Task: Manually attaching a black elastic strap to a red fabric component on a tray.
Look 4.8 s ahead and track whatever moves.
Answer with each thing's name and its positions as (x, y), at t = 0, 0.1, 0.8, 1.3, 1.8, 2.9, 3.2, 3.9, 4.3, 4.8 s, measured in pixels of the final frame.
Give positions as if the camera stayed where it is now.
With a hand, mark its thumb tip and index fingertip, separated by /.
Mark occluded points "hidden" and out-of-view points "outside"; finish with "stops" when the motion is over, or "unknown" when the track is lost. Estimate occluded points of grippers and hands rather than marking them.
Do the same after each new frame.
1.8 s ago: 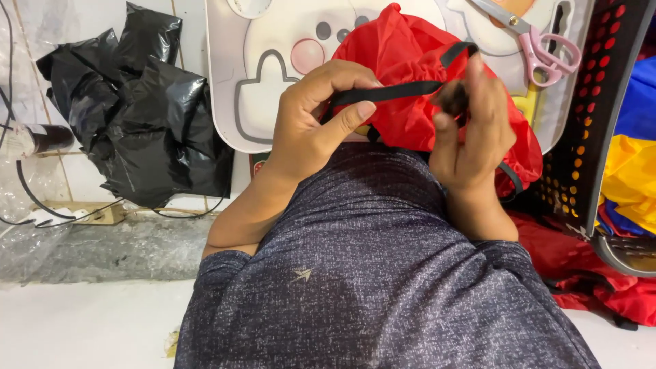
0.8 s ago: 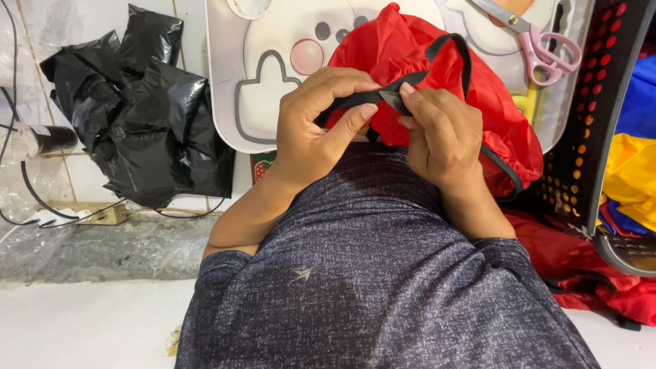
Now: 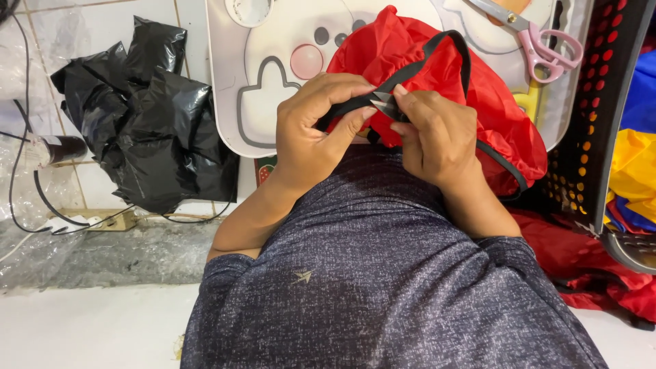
red fabric cover with black elastic trim: (435, 82) (434, 82) (437, 79) (440, 81) (440, 80) (442, 81) (433, 81) (402, 33) (377, 5) (386, 28)
black thread snips: (390, 106) (389, 105) (396, 100) (400, 100) (395, 99) (409, 105) (465, 134) outside outside outside
left hand: (372, 106)/(373, 91) (372, 105)/(371, 89) (372, 103)/(371, 86) (369, 103)/(371, 86) (363, 103)/(374, 82) (371, 108)/(379, 83) (381, 85)/(384, 49) outside outside outside
right hand: (398, 121)/(402, 95) (396, 121)/(400, 92) (396, 118)/(401, 83) (403, 114)/(403, 83) (400, 116)/(400, 82) (414, 119)/(421, 89) (408, 114)/(457, 83) outside outside outside

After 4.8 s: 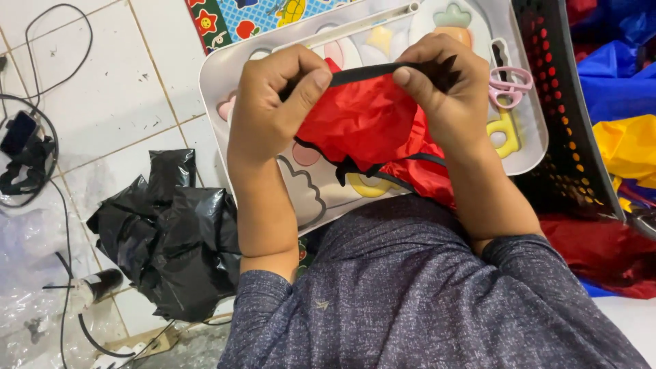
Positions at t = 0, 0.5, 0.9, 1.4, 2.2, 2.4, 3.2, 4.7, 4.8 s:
red fabric cover with black elastic trim: (369, 123) (375, 120) (378, 118) (384, 119) (367, 110) (383, 107) (392, 110) (358, 74) (360, 75)
black thread snips: (443, 74) (426, 133) (436, 143) (430, 141) (412, 82) (423, 78) (419, 133) (427, 150) (426, 151)
left hand: (326, 71)/(325, 93) (336, 66)/(341, 65) (285, 68)/(314, 87) (363, 85)/(366, 98) (367, 95)/(341, 61) (378, 93)/(365, 71) (372, 88)/(367, 74) (379, 101)/(388, 98) (378, 99)/(382, 106)
right hand: (396, 69)/(403, 66) (394, 86)/(403, 86) (447, 90)/(435, 93) (413, 104)/(422, 89) (397, 45)/(401, 47) (397, 48)/(408, 48) (430, 137)/(424, 127) (405, 86)/(408, 94) (401, 94)/(407, 100)

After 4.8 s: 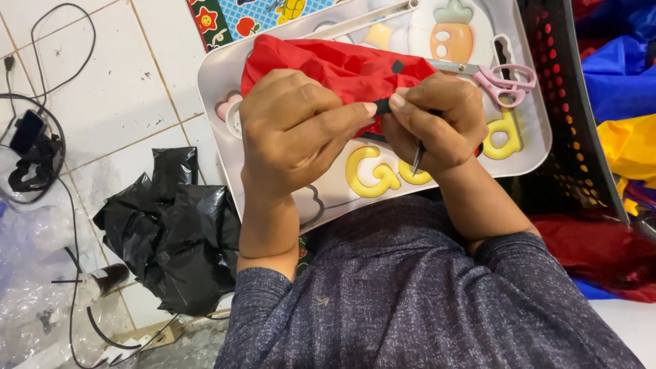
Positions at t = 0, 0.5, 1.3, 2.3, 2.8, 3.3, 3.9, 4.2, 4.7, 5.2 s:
red fabric cover with black elastic trim: (348, 78) (352, 75) (356, 76) (355, 79) (358, 78) (365, 84) (370, 90) (375, 92) (384, 87) (383, 82)
black thread snips: (418, 155) (428, 154) (401, 123) (390, 121) (392, 113) (416, 153) (471, 125) (450, 117) (422, 144) (445, 128)
left hand: (364, 104)/(369, 111) (357, 93)/(368, 91) (348, 95)/(365, 95) (349, 93)/(363, 103) (343, 88)/(364, 96) (364, 97)/(347, 118) (331, 67)/(330, 78) (332, 75)/(348, 94) (380, 94)/(371, 98) (399, 120)/(392, 99)
right hand: (393, 96)/(398, 103) (399, 98)/(405, 101) (380, 139)/(404, 99) (390, 134)/(398, 108) (392, 125)/(400, 107) (402, 104)/(395, 103) (479, 80)/(461, 77) (434, 81)/(446, 64) (420, 92)/(412, 98) (403, 119)/(437, 107)

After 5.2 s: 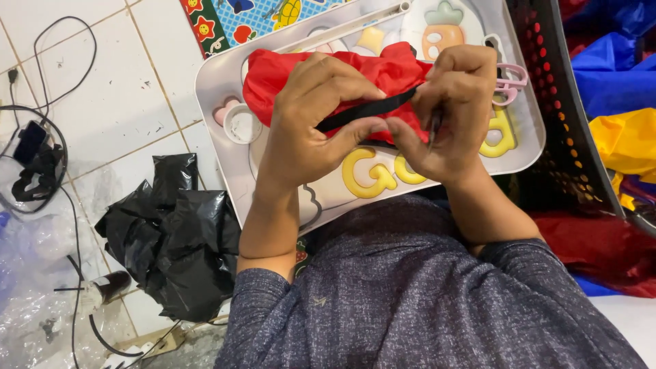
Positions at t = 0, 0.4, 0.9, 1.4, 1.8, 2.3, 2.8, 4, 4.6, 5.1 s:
black thread snips: (434, 125) (424, 104) (397, 102) (395, 106) (397, 105) (400, 105) (398, 108) (395, 106) (392, 106) (449, 116)
left hand: (388, 118)/(380, 99) (374, 101)/(365, 91) (372, 102)/(364, 95) (374, 104)/(365, 98) (375, 104)/(367, 99) (374, 106)/(365, 98) (374, 107)/(365, 100) (370, 105)/(363, 99) (369, 105)/(363, 100) (380, 109)/(375, 93)
right hand: (392, 118)/(425, 105) (414, 119)/(432, 61) (395, 113)/(412, 97) (393, 112)/(410, 101) (405, 104)/(410, 102) (397, 113)/(415, 97) (395, 119)/(409, 100) (392, 115)/(408, 99) (398, 111)/(403, 99) (415, 118)/(444, 100)

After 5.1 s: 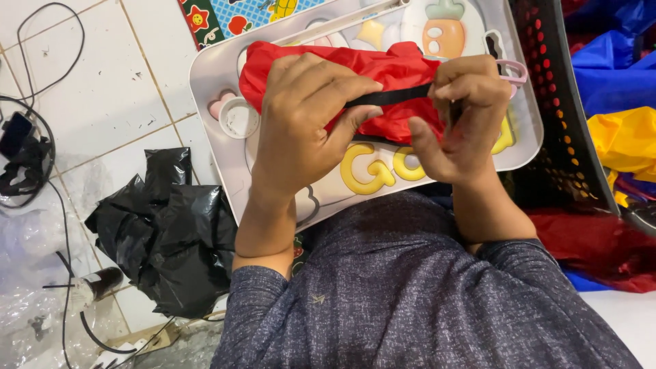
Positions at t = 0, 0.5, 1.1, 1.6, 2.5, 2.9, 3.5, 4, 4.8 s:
red fabric cover with black elastic trim: (381, 82) (380, 83) (376, 95) (367, 83) (368, 93) (359, 87) (368, 105) (362, 117) (371, 100)
black thread snips: (453, 113) (437, 111) (470, 98) (438, 120) (415, 139) (430, 136) (444, 130) (460, 109) (420, 129)
left hand: (384, 104)/(378, 88) (382, 94)/(370, 108) (361, 91)/(362, 89) (298, 71)/(311, 86) (336, 86)/(332, 106) (295, 71)/(305, 92) (342, 82)/(351, 86) (336, 85)/(329, 112) (336, 81)/(339, 88)
right hand: (418, 114)/(449, 96) (401, 97)/(399, 104) (426, 75)/(425, 79) (440, 74)/(450, 83) (419, 81)/(405, 89) (424, 99)/(443, 84) (435, 90)/(434, 80) (427, 89)/(427, 97) (413, 79)/(418, 86)

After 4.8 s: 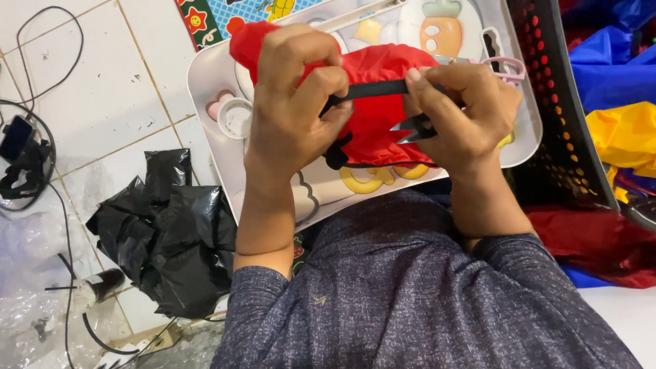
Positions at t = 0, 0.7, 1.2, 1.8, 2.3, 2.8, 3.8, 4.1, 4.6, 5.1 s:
red fabric cover with black elastic trim: (367, 100) (358, 76) (357, 79) (353, 85) (362, 75) (361, 69) (358, 66) (376, 80) (379, 95) (378, 96)
black thread snips: (416, 128) (450, 126) (461, 89) (442, 97) (410, 133) (441, 114) (424, 124) (473, 87) (495, 60) (458, 40)
left hand: (331, 81)/(334, 89) (278, 85)/(295, 97) (325, 81)/(321, 93) (324, 76)/(329, 75) (351, 79)/(353, 82) (300, 72)/(310, 88) (373, 97)/(378, 96) (349, 78)/(355, 69) (331, 66)/(333, 89) (361, 96)/(365, 97)
right hand: (409, 78)/(413, 85) (456, 65)/(451, 79) (423, 72)/(420, 81) (431, 57)/(423, 54) (401, 93)/(405, 85) (435, 77)/(446, 85) (396, 87)/(393, 80) (424, 72)/(425, 85) (451, 48)/(453, 58) (412, 34)/(414, 41)

